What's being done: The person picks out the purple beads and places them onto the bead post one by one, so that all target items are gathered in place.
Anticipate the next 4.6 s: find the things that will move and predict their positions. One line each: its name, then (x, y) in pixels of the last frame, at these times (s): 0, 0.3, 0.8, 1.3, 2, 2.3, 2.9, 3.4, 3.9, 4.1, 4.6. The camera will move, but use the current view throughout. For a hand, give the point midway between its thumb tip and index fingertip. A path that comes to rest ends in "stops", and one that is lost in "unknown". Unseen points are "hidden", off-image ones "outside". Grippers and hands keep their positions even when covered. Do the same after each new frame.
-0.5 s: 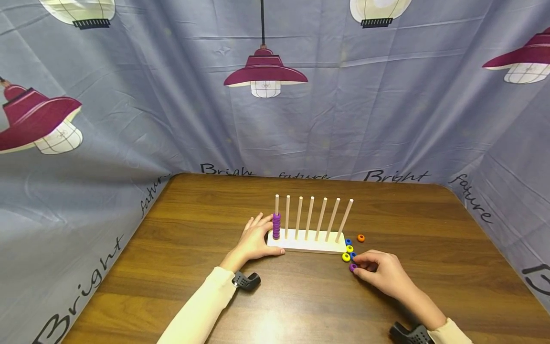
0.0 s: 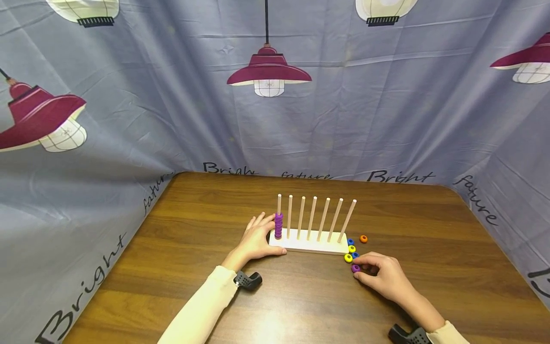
purple bead: (356, 269) (356, 269) (357, 266) (358, 265) (362, 259) (364, 247) (370, 209) (351, 188) (327, 183) (318, 183) (296, 185)
right hand: (360, 270) (361, 270) (363, 268) (363, 267) (366, 259) (369, 248) (375, 210) (357, 189) (332, 184) (323, 183) (301, 185)

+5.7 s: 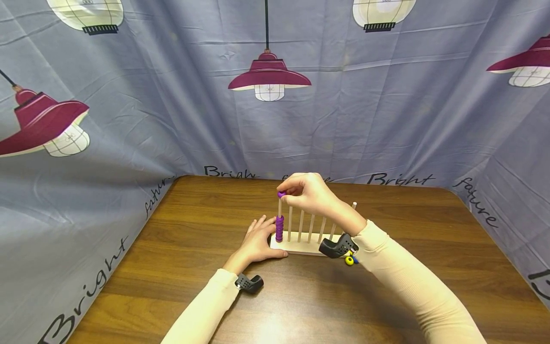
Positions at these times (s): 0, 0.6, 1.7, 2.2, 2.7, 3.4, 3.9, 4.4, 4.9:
purple bead: (281, 194) (280, 198) (280, 200) (280, 201) (280, 201) (280, 214) stops

